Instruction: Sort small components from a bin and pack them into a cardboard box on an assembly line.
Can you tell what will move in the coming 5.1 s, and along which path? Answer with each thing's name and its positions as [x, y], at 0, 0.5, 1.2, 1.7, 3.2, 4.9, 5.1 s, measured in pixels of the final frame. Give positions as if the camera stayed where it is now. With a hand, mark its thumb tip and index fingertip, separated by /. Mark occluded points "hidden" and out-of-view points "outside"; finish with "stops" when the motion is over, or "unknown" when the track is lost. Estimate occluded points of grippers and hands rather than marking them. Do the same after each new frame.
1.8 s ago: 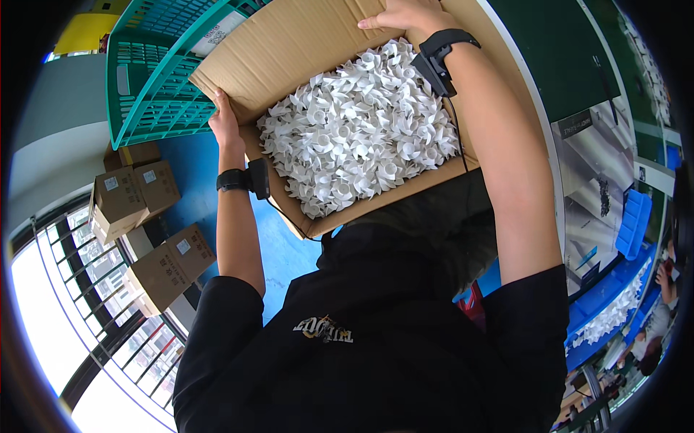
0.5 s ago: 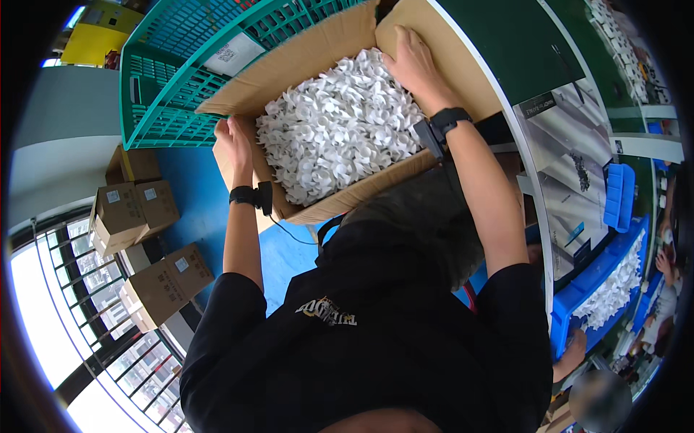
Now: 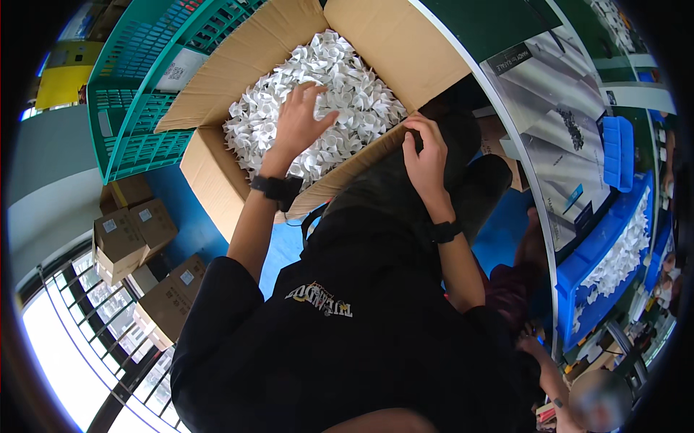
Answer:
handful of white plastic impellers: hidden hidden hidden hidden [360, 103] [357, 103] [343, 92]
left hand: [332, 111]/[323, 89] [377, 124]/[387, 88] [375, 121]/[387, 92] [370, 112]/[382, 85] [354, 125]/[376, 105] [346, 120]/[362, 107] [332, 112]/[347, 99]
right hand: [410, 131]/[409, 123] [447, 159]/[445, 154] [559, 207]/[562, 204] [557, 198]/[559, 195] [550, 202]/[555, 200] unknown

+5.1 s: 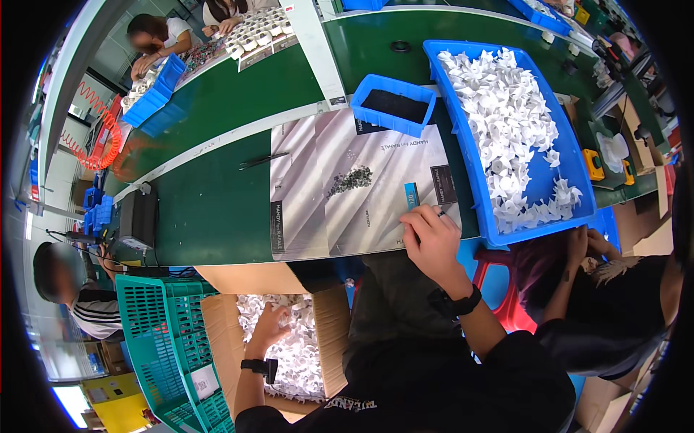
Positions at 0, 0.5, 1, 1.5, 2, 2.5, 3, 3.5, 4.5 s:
handful of white plastic impellers: [279, 318] [210, 288] [248, 183] [232, 189] [237, 199] stops
left hand: [290, 331]/[287, 317] [217, 296]/[205, 288] [259, 192]/[241, 171] [236, 187]/[206, 176] [220, 214]/[195, 206] [298, 313]/[276, 304] [319, 323]/[300, 298] [320, 320]/[303, 293] [320, 323]/[313, 298]

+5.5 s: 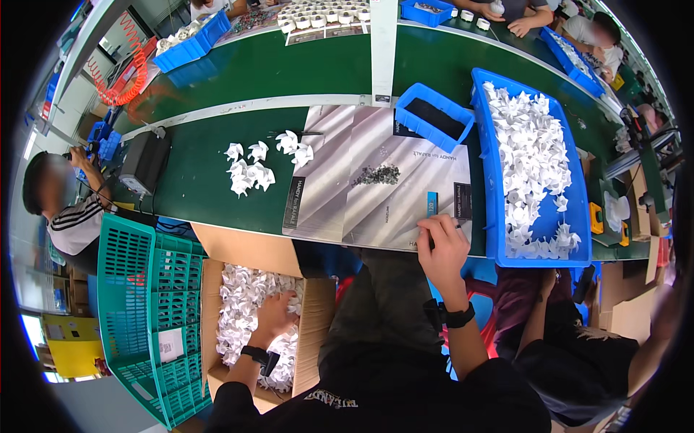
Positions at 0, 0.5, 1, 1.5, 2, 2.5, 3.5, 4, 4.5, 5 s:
handful of white plastic impellers: [288, 306] [196, 255] [262, 154] [261, 152] [259, 155] [259, 154] [259, 159] [259, 159] [259, 160] hidden
left hand: [294, 317]/[293, 296] [205, 258]/[187, 240] [280, 164]/[270, 138] [276, 153]/[266, 138] [272, 155]/[268, 144] stops
right hand: [426, 229]/[423, 225] [428, 223]/[426, 220] [428, 226]/[426, 222] [570, 407]/[554, 415] [533, 432]/outside [525, 431]/outside [504, 426]/outside [506, 429]/outside [512, 431]/outside [593, 334]/[615, 339]

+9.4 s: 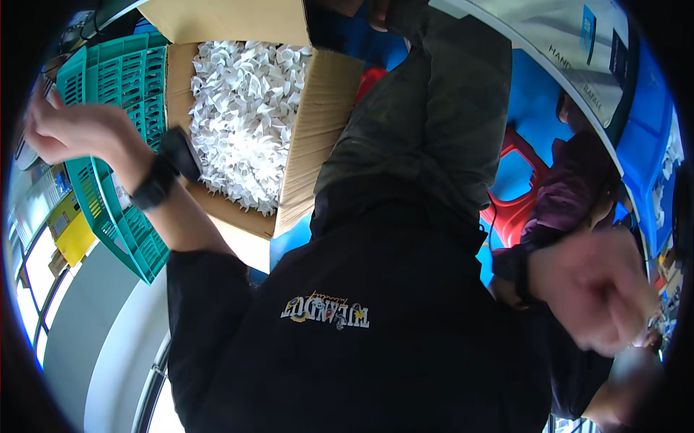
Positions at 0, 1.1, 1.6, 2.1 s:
open cardboard box of white parts: [245, 124] [191, 175] [202, 175] [206, 156]
right hand: [604, 320]/[603, 299] [431, 107]/[419, 116] [422, 106]/[410, 113] [411, 105]/[404, 110]

